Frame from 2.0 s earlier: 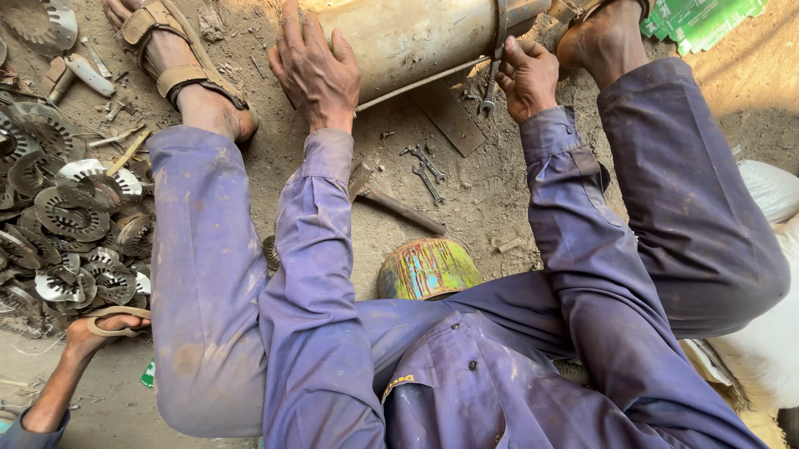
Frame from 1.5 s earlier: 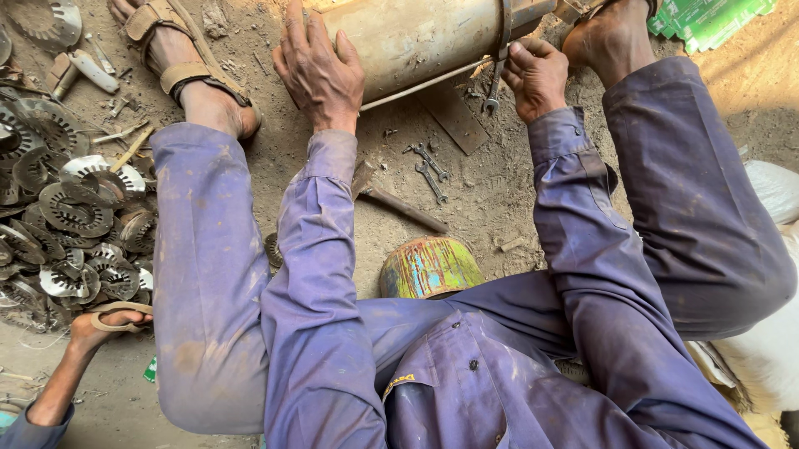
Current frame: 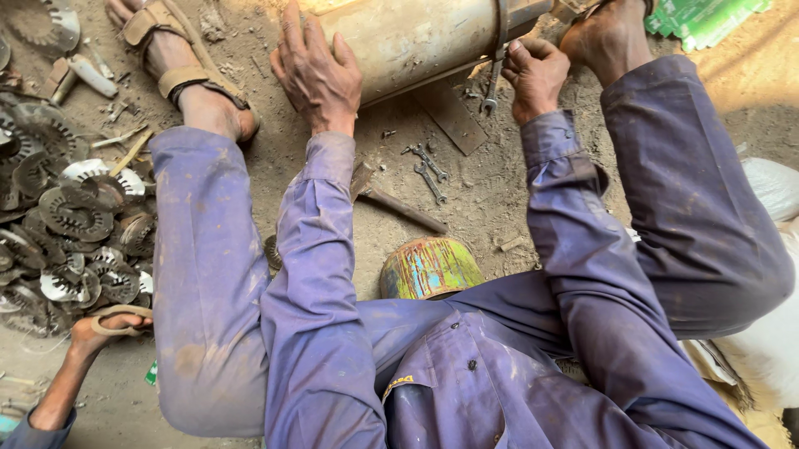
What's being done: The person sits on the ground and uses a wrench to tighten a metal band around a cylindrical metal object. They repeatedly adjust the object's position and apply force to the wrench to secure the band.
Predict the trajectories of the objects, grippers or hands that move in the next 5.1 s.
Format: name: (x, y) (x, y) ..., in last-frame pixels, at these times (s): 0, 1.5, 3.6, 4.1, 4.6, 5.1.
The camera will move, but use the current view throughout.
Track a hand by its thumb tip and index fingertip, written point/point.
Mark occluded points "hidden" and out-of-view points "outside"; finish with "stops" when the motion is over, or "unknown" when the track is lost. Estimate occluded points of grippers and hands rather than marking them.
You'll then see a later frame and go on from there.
long metal tie bolt: (431, 81) (563, 28) hidden hidden hidden hidden
left hand: (334, 33)/(308, 12) (326, 32)/(301, 11) (334, 25)/outside (293, 65)/(279, 46) (274, 63)/(270, 46) (263, 26)/(268, 25)
right hand: (510, 30)/(514, 32) outside/(579, 4) outside outside outside (563, 15)/(552, 50)

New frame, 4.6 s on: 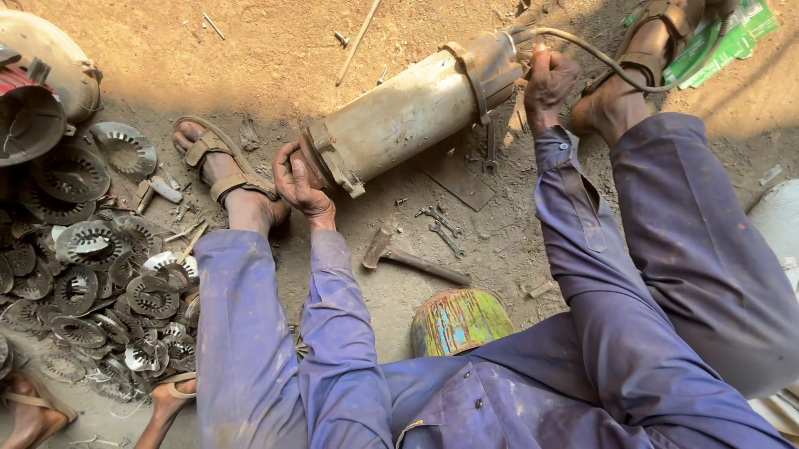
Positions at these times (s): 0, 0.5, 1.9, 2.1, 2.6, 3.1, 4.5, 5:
cylindrical metal pump with cable: (406, 112) (408, 123) (393, 76) (396, 77) (400, 76) stops
large open-ended steel wrench: (491, 142) (491, 142) (490, 165) (492, 161) (562, 64) (516, 46) (513, 111) (504, 124)
left hand: (295, 160)/(293, 145) (287, 129)/(291, 127) (328, 107)/(284, 80) (330, 95)/(278, 73) (317, 76)/(284, 74) (321, 77)/(285, 73) (315, 71)/(291, 71) (312, 65)/(290, 64)
right hand: (546, 24)/(541, 68) (546, 78)/(541, 109) (480, 164)/(500, 165) (481, 164)/(497, 164) (543, 63)/(542, 65) (514, 45)/(520, 55) (528, 101)/(513, 104) (516, 136)/(517, 156)

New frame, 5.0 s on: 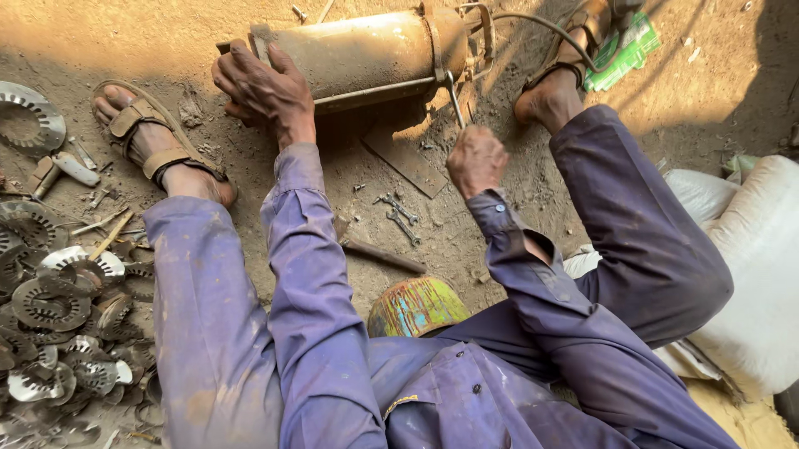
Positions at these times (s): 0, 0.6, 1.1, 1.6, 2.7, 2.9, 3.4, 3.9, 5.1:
large open-ended steel wrench: (458, 110) (481, 110) (470, 60) (467, 52) (459, 107) (473, 118) (483, 52) (474, 53) (463, 101)
left hand: (266, 37)/(239, 34) (271, 29)/(236, 26) (277, 37)/(241, 33) (282, 47)/(245, 41) (278, 33)/(250, 35) (278, 33)/(244, 32) (279, 40)/(242, 34) stops
right hand: (465, 126)/(466, 145) (492, 106)/(490, 111) (489, 29)/(485, 38) (479, 29)/(478, 30) (459, 116)/(459, 134) (483, 116)/(475, 117) (498, 32)/(503, 28) (488, 27)/(494, 30) (467, 102)/(464, 121)

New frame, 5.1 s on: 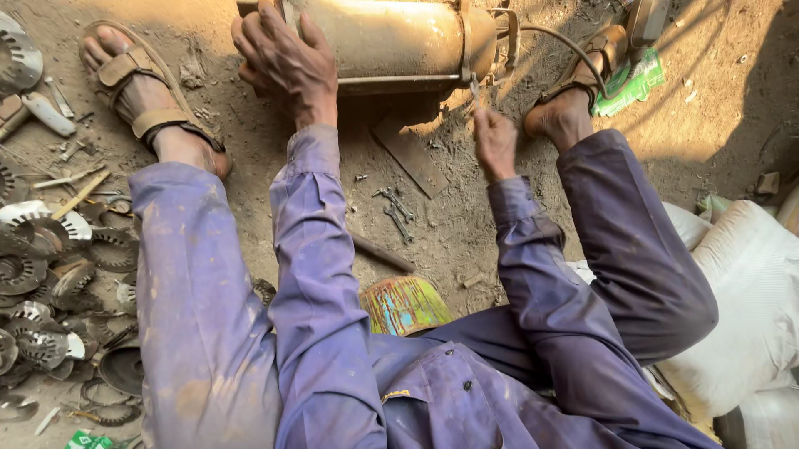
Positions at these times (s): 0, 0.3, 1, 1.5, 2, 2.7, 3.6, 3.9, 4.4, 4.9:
large open-ended steel wrench: (478, 105) (509, 83) (490, 99) (431, 175) stops
long metal tie bolt: (398, 79) (398, 79) (399, 79) (399, 79) (393, 82) (385, 84) (382, 84) (411, 70) stops
left hand: (301, 13)/outside (303, 12)/outside (303, 12)/outside (302, 13)/outside (300, 19)/(261, 3) (256, 10)/(252, 11) (270, 3)/(259, 10) outside stops
right hand: (479, 106)/(472, 126) (513, 85)/(516, 82) (506, 87)/(506, 108) (487, 78)/(478, 95) (469, 67)/(468, 86) (469, 68)/(466, 84) (475, 69)/(472, 89) (484, 55)/(478, 66) (481, 53)/(482, 59) (482, 60)/(484, 54)

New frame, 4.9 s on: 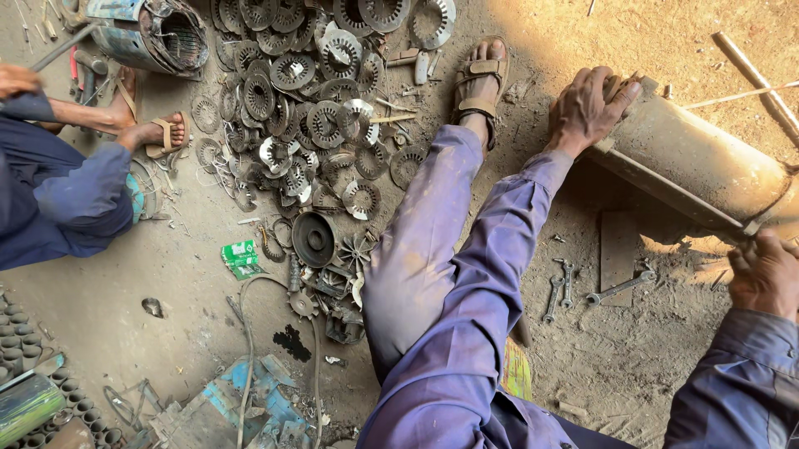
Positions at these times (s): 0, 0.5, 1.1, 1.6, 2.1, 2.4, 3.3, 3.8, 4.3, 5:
cylindrical metal pump with cable: (699, 160) (687, 163) (677, 162) (677, 161) (677, 164) (674, 163) (666, 161) (669, 161) (608, 227) (645, 200)
long metal tie bolt: (677, 190) (666, 201) (774, 265) (782, 257) (794, 269) outside hidden hidden hidden hidden
left hand: (654, 70)/(621, 68) (624, 78)/(602, 76) (616, 80)/(591, 75) (620, 76)/(593, 72) (617, 80)/(591, 76) (612, 79)/(588, 77) (576, 105)/(551, 97) (574, 107)/(542, 99) (523, 167)/(493, 164) (583, 113)/(560, 102)
right hand: (764, 230)/(771, 227) (756, 250)/(765, 252) outside (798, 248)/outside outside outside (736, 246)/(748, 240) (757, 232)/(760, 216) (686, 290)/(695, 280) (773, 247)/(768, 248)

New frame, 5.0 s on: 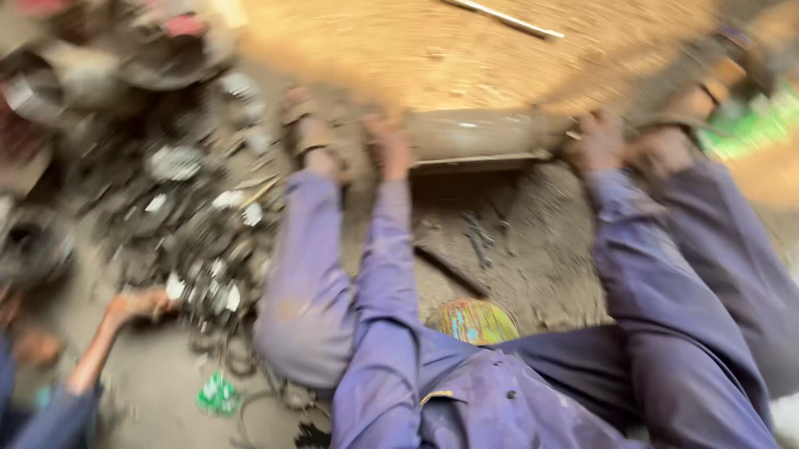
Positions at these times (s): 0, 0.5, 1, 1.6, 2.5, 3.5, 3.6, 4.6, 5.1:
large open-ended steel wrench: (506, 206) (506, 206) (521, 201) (582, 181) (551, 189) (572, 166) (569, 164) (579, 183) (571, 166)
left hand: (394, 105)/(374, 106) (377, 131)/(371, 130) (393, 125)/(373, 127) (412, 111)/(392, 108) (416, 113)/(397, 114) stops
right hand: (581, 115)/(581, 117) (503, 213)/(524, 218) (510, 215)/(518, 220) (592, 180)/(594, 183) (551, 194)/(551, 203) (596, 159)/(601, 170) (595, 158)/(599, 170) (585, 191)/(585, 188) (596, 163)/(593, 169)

